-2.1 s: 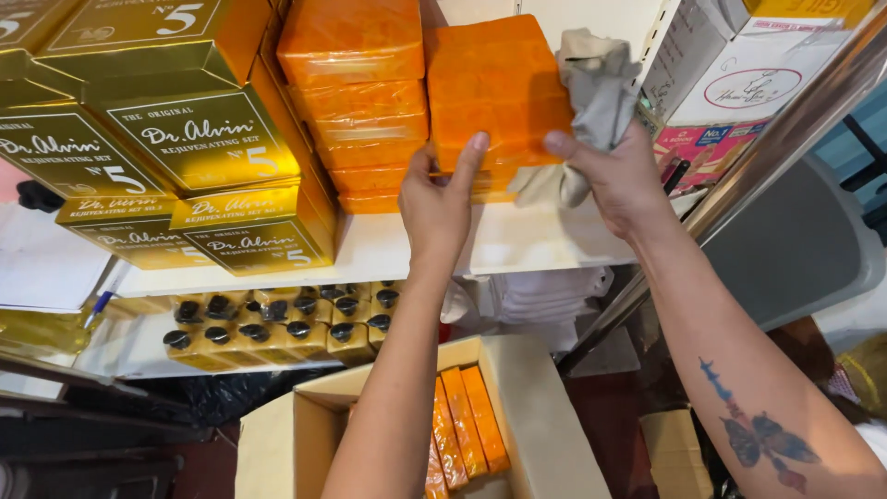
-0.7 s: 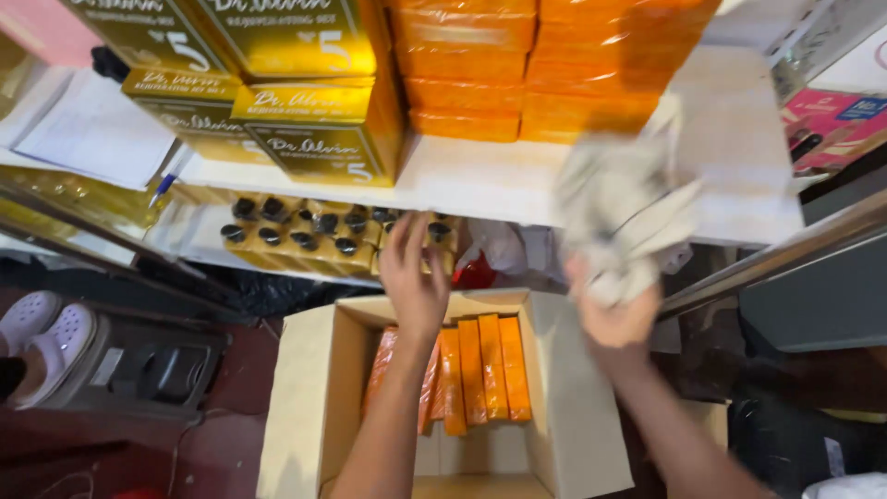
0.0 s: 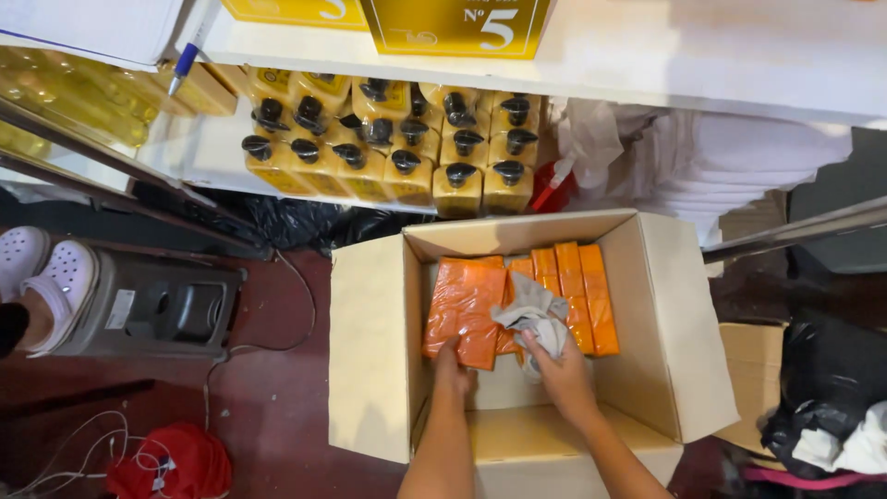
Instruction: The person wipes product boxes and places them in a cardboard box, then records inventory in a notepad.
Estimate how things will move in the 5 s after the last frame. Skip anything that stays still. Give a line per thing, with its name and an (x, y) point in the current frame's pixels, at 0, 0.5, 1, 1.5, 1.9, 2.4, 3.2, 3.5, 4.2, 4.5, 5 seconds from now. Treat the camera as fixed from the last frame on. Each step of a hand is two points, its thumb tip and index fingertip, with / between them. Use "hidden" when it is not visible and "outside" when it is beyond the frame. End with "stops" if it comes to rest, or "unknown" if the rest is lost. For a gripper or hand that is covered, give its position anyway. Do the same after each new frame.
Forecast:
gray wiping cloth: (535, 319) (559, 334) (496, 354) (683, 308) (720, 256) (678, 327) outside outside outside outside outside
wrapped orange soap pack: (464, 310) (475, 306) (538, 322) (584, 415) (652, 431) (653, 431) outside hidden hidden hidden hidden
left hand: (459, 336)/(457, 331) (478, 323)/(458, 311) (461, 354)/(475, 333) (533, 379)/(543, 341) (554, 399)/(575, 343) (539, 322)/(593, 308) (691, 369)/(699, 295) outside outside outside outside
right hand: (528, 336)/(537, 316) (553, 349)/(556, 337) (485, 424)/(499, 362) (626, 355)/(653, 303) (712, 295)/(729, 260) (659, 383)/(719, 321) (850, 464)/(836, 364) outside outside outside outside

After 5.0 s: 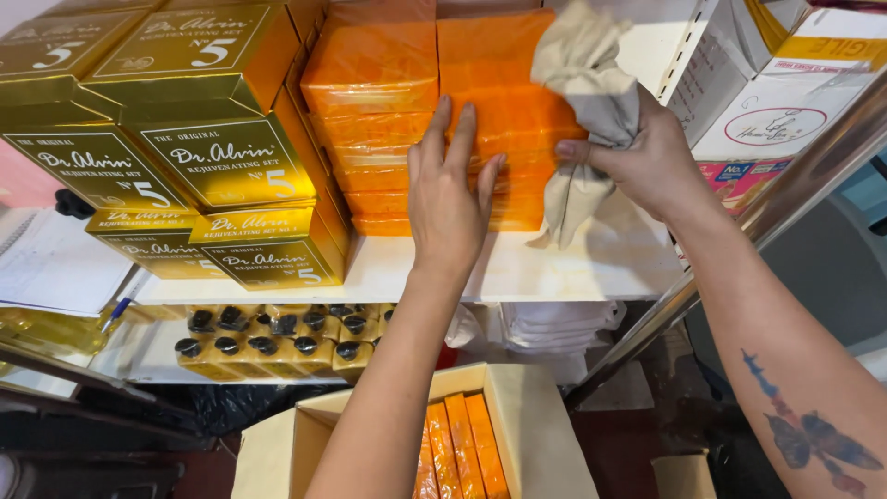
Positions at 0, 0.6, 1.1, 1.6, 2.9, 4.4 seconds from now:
gray wiping cloth: (585, 97) (570, 83) (509, 312) (424, 479) outside outside
wrapped orange soap pack: (499, 86) (494, 60) hidden hidden hidden (447, 144)
wrapped orange soap pack: outside outside outside (385, 475) (321, 491) outside
left hand: (499, 161)/(470, 107) (475, 109)/(451, 57) (382, 361)/(377, 334) outside outside outside/(340, 480)
right hand: (564, 148)/(585, 94) (545, 97)/(559, 61) (492, 351)/(500, 339) (410, 485)/(431, 468) outside outside

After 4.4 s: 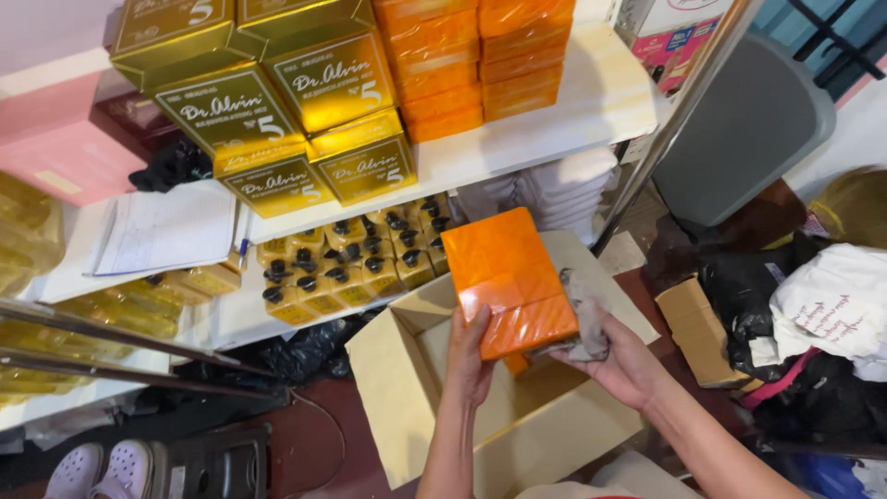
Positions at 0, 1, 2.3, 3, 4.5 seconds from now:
gray wiping cloth: (585, 319) (702, 4) outside (541, 319) (498, 304)
wrapped orange soap pack: (509, 283) outside outside hidden hidden
wrapped orange soap pack: (500, 328) (500, 328) (500, 328) (497, 339) (478, 333)
left hand: (481, 309)/(481, 290) outside outside (535, 368)/(487, 353) (475, 339)/(472, 322)
right hand: (597, 306)/(570, 295) (670, 46)/(675, 11) outside (537, 334)/(542, 323) (523, 357)/(517, 314)

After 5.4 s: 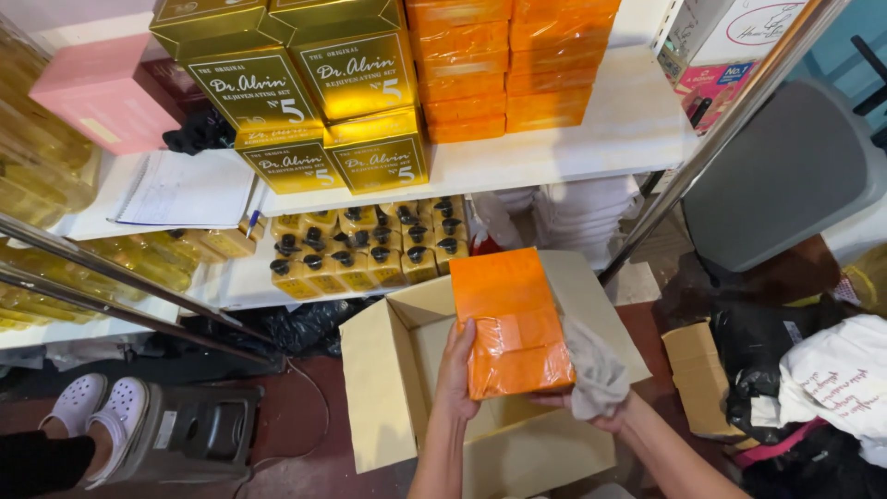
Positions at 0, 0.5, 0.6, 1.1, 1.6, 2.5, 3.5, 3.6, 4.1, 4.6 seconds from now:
gray wiping cloth: (593, 371) (602, 322) (607, 310) (602, 286) (690, 283) (726, 215) (664, 140) (657, 140) (619, 162) (566, 320)
wrapped orange soap pack: (510, 322) (545, 270) (544, 261) (540, 227) (645, 196) (729, 73) (676, 59) (666, 64) (658, 82) (658, 82)
left hand: (469, 323)/(480, 306) (510, 280)/(512, 267) (503, 270)/(504, 253) (512, 239)/(494, 214) (608, 212)/(591, 183) (695, 100)/(651, 75) (641, 120)/(621, 111) (623, 122)/(612, 126) (500, 231)/(489, 225) (537, 346)/(526, 325)
right hand: (571, 338)/(541, 332) (591, 302)/(579, 286) (597, 297)/(582, 279) (587, 277)/(580, 254) (677, 281)/(678, 263) (706, 237)/(700, 231) (637, 164)/(642, 151) (628, 166)/(636, 157) (603, 196)/(604, 177) (567, 330)/(575, 314)

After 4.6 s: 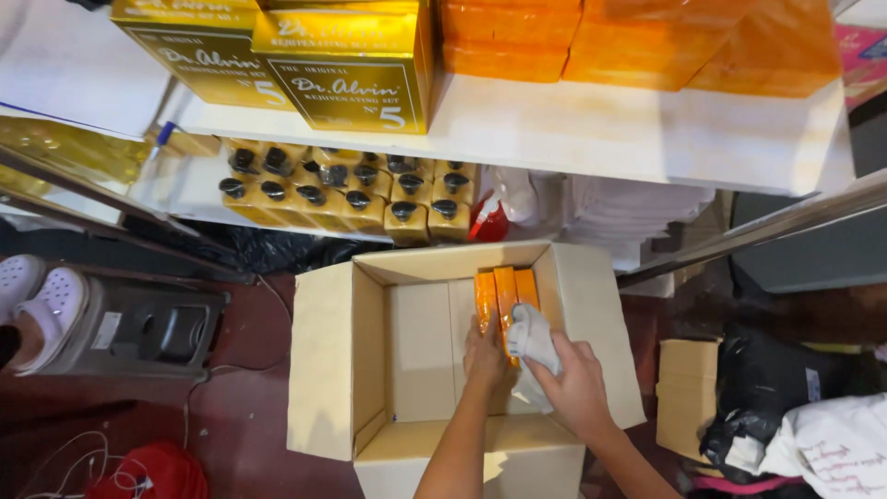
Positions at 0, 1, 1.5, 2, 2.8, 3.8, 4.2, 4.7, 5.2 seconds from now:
gray wiping cloth: (531, 347) (479, 349) (474, 301) (520, 331) (673, 403) (802, 141) (807, 62) (806, 44) (583, 319)
wrapped orange soap pack: (486, 302) (461, 338) (492, 372) (513, 337) (616, 290) (853, 24) outside (834, 0) (834, 0)
left hand: (499, 340)/(493, 312) (448, 376)/(448, 345) (453, 413)/(464, 374) (477, 356)/(508, 345) (600, 333)/(592, 284) (741, 110)/(718, 58) (710, 81)/(689, 49) (570, 137)/(573, 115) (510, 307)/(509, 281)
right hand: (527, 361)/(545, 342) (479, 398)/(488, 367) (485, 332)/(486, 298) (502, 352)/(504, 282) (703, 376)/(688, 330) (839, 100)/(829, 83) (822, 28)/(853, 20) (769, 40)/(806, 12) (584, 311)/(603, 300)

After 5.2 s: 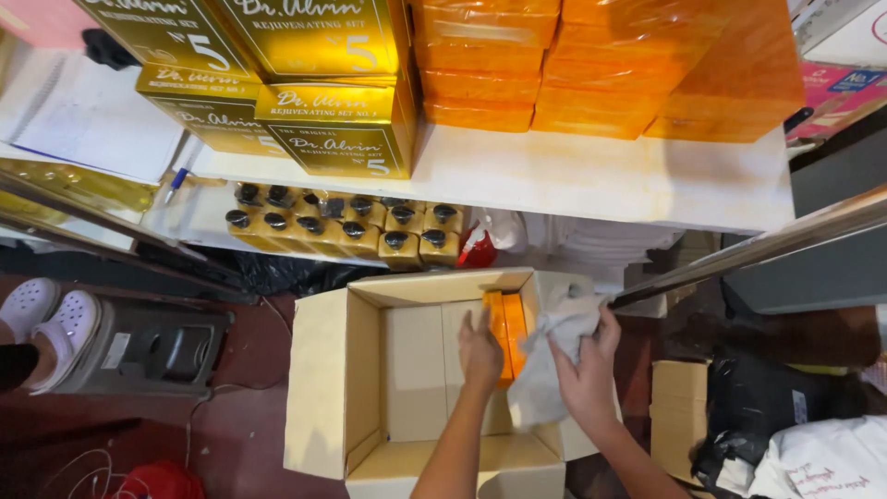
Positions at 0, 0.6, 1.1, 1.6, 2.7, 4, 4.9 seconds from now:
gray wiping cloth: (552, 349) (583, 403) (544, 402) (479, 353) (647, 407) (760, 233) (783, 117)
wrapped orange soap pack: (498, 333) (474, 301) (452, 354) hidden hidden outside outside
left hand: (489, 333)/(487, 308) (507, 357)/(475, 328) (465, 380)/(460, 357) (453, 463)/(464, 398) (638, 327)/(653, 245) (746, 82)/(724, 40) (701, 95)/(657, 99)
right hand: (553, 342)/(571, 330) (572, 409)/(609, 396) (549, 427)/(565, 408) (458, 348)/(462, 308) (686, 366)/(647, 335) (813, 218)/(805, 188) (840, 60)/(814, 60)

